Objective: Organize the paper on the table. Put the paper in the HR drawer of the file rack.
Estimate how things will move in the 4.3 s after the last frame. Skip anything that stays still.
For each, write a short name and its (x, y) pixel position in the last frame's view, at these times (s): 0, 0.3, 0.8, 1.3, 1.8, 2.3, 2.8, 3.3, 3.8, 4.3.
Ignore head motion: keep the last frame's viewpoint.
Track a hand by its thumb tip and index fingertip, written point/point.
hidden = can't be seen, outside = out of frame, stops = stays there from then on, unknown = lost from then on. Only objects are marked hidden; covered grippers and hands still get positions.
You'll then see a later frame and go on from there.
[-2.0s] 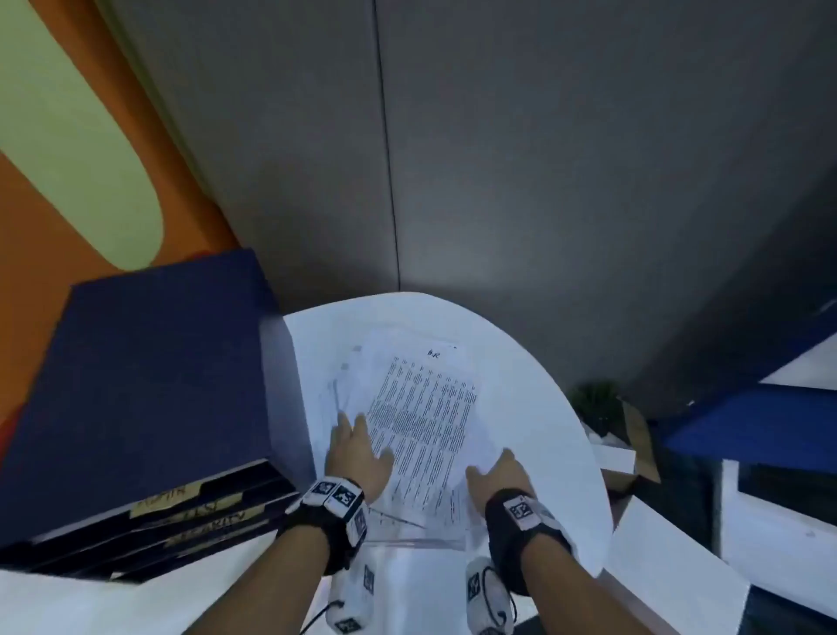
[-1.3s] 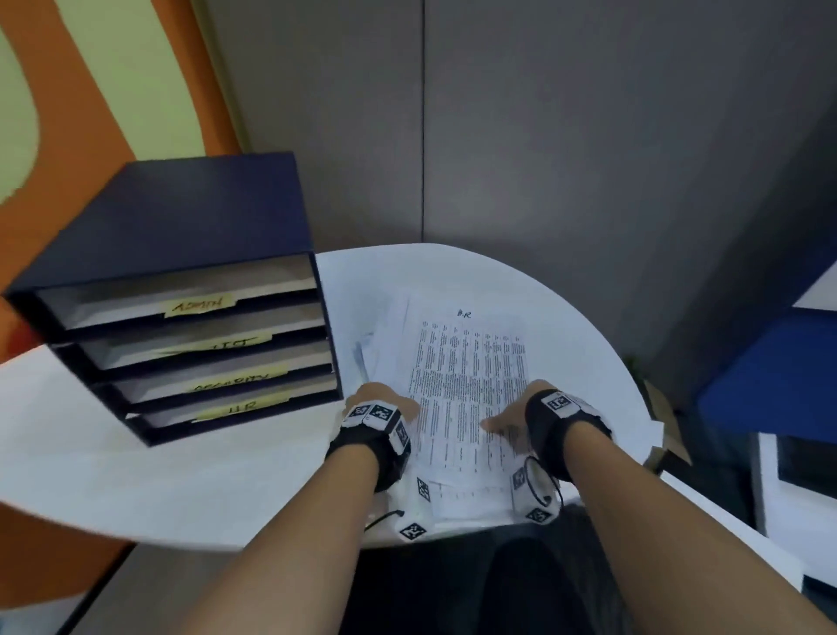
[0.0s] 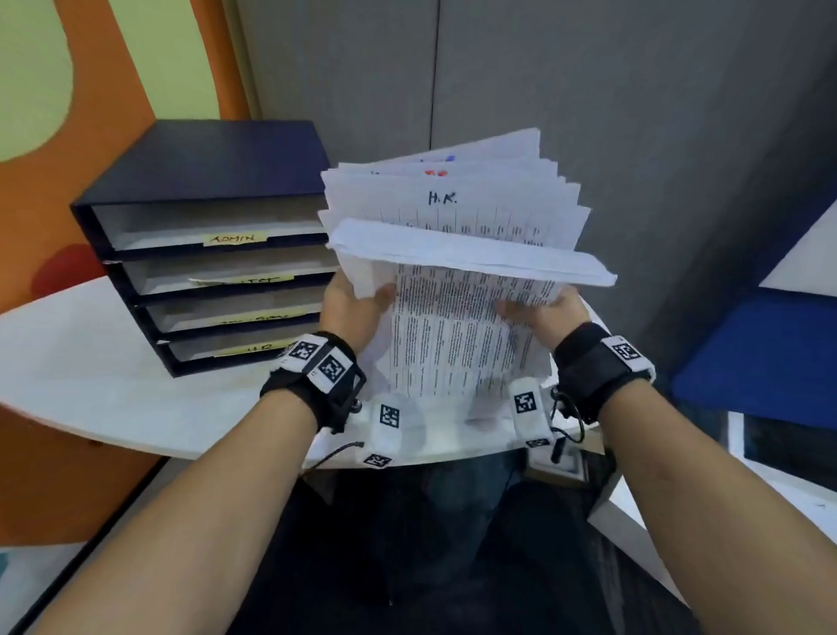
stack of printed papers: (455, 281) (452, 234) (456, 235) (456, 245) (456, 303) (441, 396) (444, 408) (444, 403) (459, 358) (459, 358)
printed table sheet marked HR: hidden hidden hidden hidden hidden hidden (443, 390) (444, 395) (415, 400) (337, 442)
left hand: (389, 286)/(374, 268) (373, 275)/(355, 257) (396, 270)/(369, 232) (390, 252)/(361, 227) (400, 295)/(379, 263) (407, 380)/(373, 352) (384, 358)/(365, 352) (412, 398)/(372, 389) (348, 392)/(364, 383) (288, 404)/(284, 427)
right hand: (498, 304)/(506, 284) (507, 264)/(511, 253) (495, 252)/(513, 232) (498, 254)/(522, 232) (490, 310)/(505, 284) (475, 385)/(502, 366) (490, 365)/(516, 369) (499, 397)/(521, 396) (479, 358)/(500, 357) (397, 378)/(393, 368)

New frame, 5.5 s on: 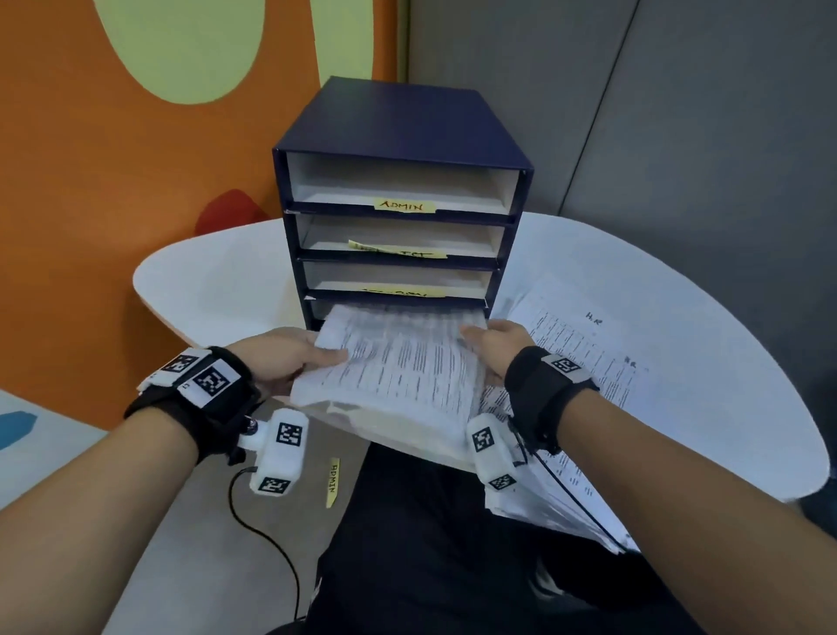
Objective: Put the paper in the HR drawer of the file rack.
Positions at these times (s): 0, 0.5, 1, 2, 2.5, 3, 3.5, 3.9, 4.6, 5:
stack of printed papers: (582, 380) (582, 380) (582, 380) (574, 439) (590, 395) stops
printed sheets with small corner marks: (582, 373) (582, 373) (582, 373) (648, 452) (656, 390) (669, 419) (610, 459) (503, 410) (435, 387) (436, 401)
left hand: (354, 361)/(352, 376) (329, 298)/(319, 312) (399, 343)/(368, 313) (502, 416)/(486, 418) (491, 365)/(496, 355) (511, 334)/(512, 351) (450, 398)/(458, 409) (379, 370)/(388, 374) (364, 347)/(369, 362) (398, 395)/(401, 412)
right hand: (464, 327)/(483, 326) (449, 326)/(469, 320) (524, 349)/(529, 338) (654, 442)/(683, 423) (643, 365)/(666, 366) (652, 354)/(636, 362) (582, 371)/(584, 322) (500, 377)/(496, 337) (473, 363)/(465, 341) (492, 362)/(489, 349)

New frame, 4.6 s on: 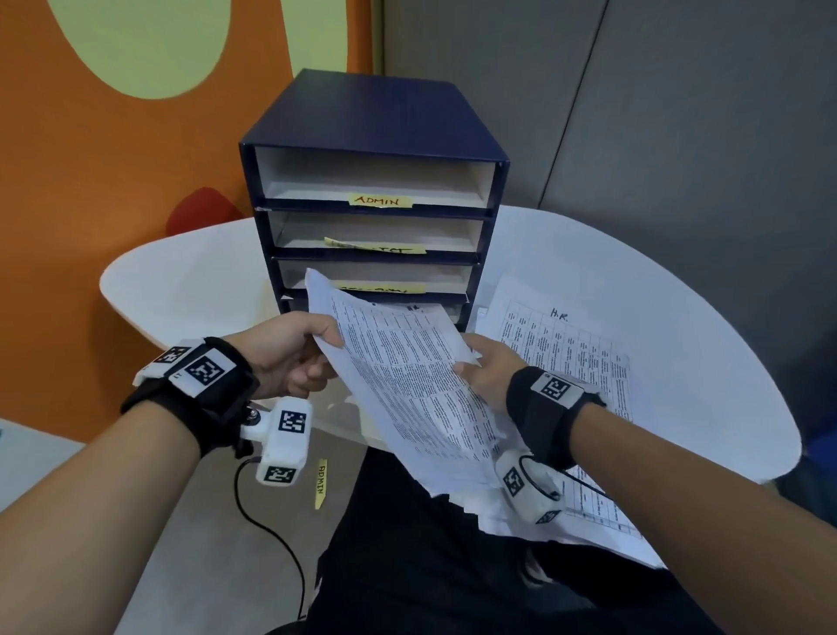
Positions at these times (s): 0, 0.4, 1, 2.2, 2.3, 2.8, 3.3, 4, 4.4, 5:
printed sheets with small corner marks: (408, 386) (420, 404) (401, 366) hidden hidden hidden hidden hidden hidden hidden
printed table sheet marked H.R.: (573, 373) (573, 373) (573, 373) (573, 373) (573, 373) (573, 373) (570, 410) (549, 376) (559, 445) (406, 427)
left hand: (342, 347)/(348, 362) (378, 394)/(383, 411) (327, 346)/(325, 364) (335, 305)/(341, 310) (339, 308)/(346, 311) (393, 340)/(404, 334) (502, 430)/(466, 391) (451, 370)/(461, 368) (449, 439)/(456, 433) (327, 383)/(338, 400)
right hand: (454, 359)/(446, 336) (475, 357)/(471, 344) (467, 335)/(469, 326) (430, 327)/(434, 312) (433, 330)/(438, 314) (482, 338)/(487, 321) (598, 402)/(638, 379) (594, 388)/(623, 385) (606, 409)/(605, 394) (466, 384)/(460, 372)

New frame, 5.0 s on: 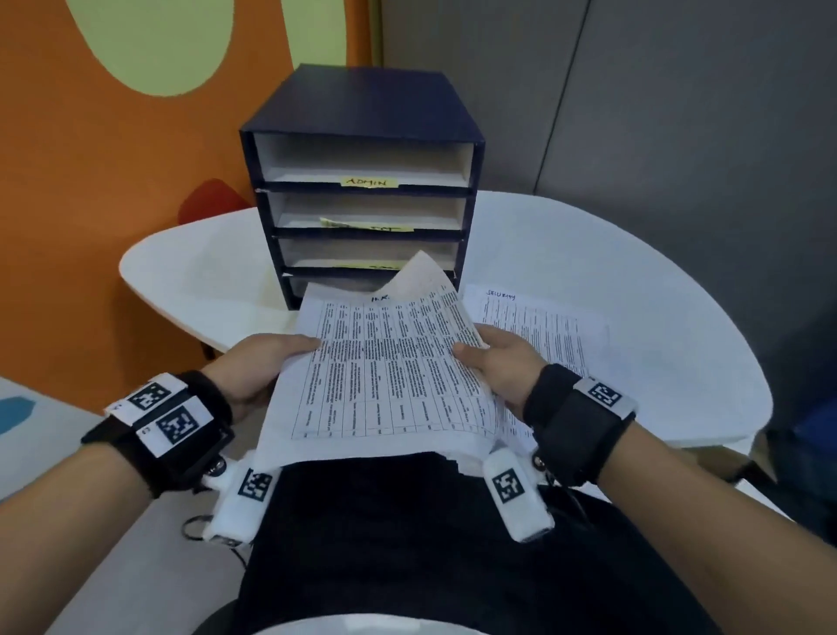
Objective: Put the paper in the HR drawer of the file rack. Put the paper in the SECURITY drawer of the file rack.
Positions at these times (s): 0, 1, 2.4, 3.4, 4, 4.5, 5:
printed table sheet marked H.R.: (382, 367) (366, 365) (390, 385) (371, 318) (379, 279) hidden hidden
left hand: (321, 344)/(332, 361) (299, 378)/(307, 377) (322, 402)/(331, 413) (332, 311)/(339, 318) (307, 277)/(318, 279) (492, 300)/(501, 295) (496, 296)/(494, 285)
right hand: (447, 344)/(444, 336) (453, 379)/(461, 353) (450, 353)/(454, 316) (436, 333)/(446, 333) (431, 332)/(426, 312) (565, 380)/(564, 348) (567, 388)/(557, 362)

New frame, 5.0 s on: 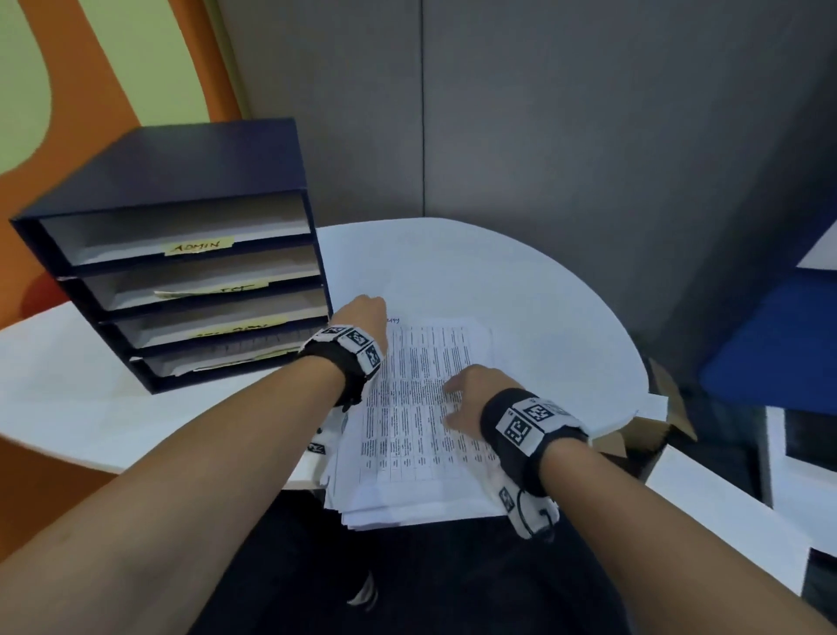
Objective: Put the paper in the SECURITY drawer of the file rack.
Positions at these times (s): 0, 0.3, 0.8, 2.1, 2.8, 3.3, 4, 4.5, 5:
printed sheet marked SECURITY: (421, 408) (421, 408) (426, 425) (422, 424) (415, 408) (434, 318) (443, 401) (424, 420) (366, 375)
memorandum marked H.R.: hidden hidden hidden (418, 344) (419, 326) (390, 264) (392, 265) (331, 176) (380, 303)
left hand: (375, 333)/(374, 323) (391, 369)/(370, 330) (376, 364)/(354, 335) (354, 348)/(343, 335) (370, 307)/(361, 316) (351, 207)/(337, 214) (316, 176)/(308, 184) (215, 65)/(200, 75) (299, 174)/(300, 187)
right hand: (451, 416)/(443, 389) (454, 417)/(443, 391) (464, 420)/(458, 401) (448, 423)/(415, 367) (441, 420)/(421, 367) (441, 425)/(407, 345) (422, 460)/(412, 403) (420, 434)/(412, 401) (447, 313)/(458, 301)

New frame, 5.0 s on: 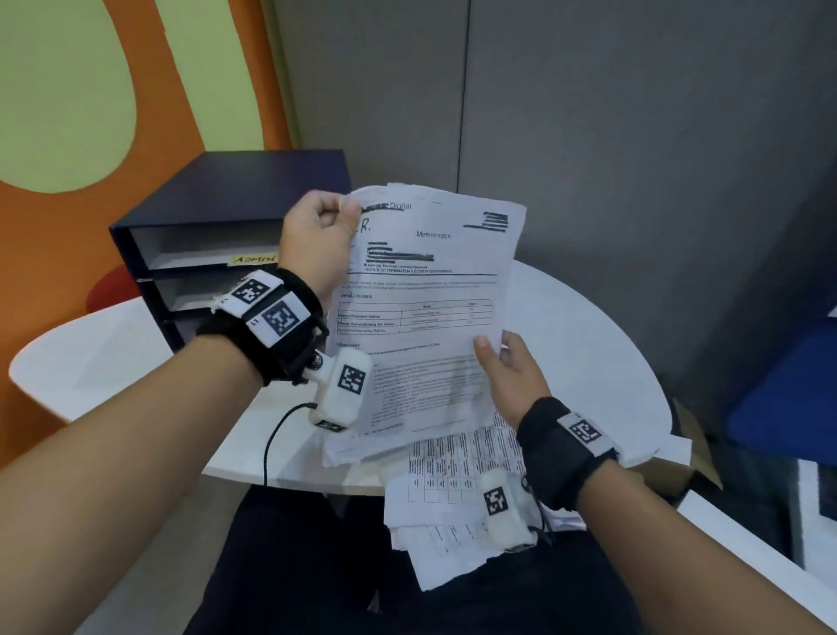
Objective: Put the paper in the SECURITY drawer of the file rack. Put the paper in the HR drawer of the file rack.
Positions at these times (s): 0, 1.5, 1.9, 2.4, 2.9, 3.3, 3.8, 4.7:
stack of printed papers: (451, 504) (451, 504) (451, 504) (451, 504) (451, 504) (451, 504) (451, 504) (461, 451)
printed sheet marked SECURITY: (451, 471) (451, 471) (451, 471) (451, 471) (451, 471) (451, 471) (448, 412) (465, 412)
memorandum marked H.R.: (418, 321) (285, 402) (266, 376) (278, 370) hidden hidden hidden hidden
left hand: (358, 202)/(359, 213) (250, 404)/(263, 396) (208, 345)/(216, 365) (223, 378)/(210, 378) (229, 379)/(226, 369) (276, 374)/(272, 358) (381, 439)/(371, 438) (424, 459)/(419, 420)
right hand: (480, 335)/(489, 325) (363, 357)/(358, 357) (326, 377)/(352, 370) (336, 367)/(339, 377) (315, 376)/(328, 359) (366, 350)/(372, 337) (509, 399)/(518, 380) (471, 441)/(494, 401)

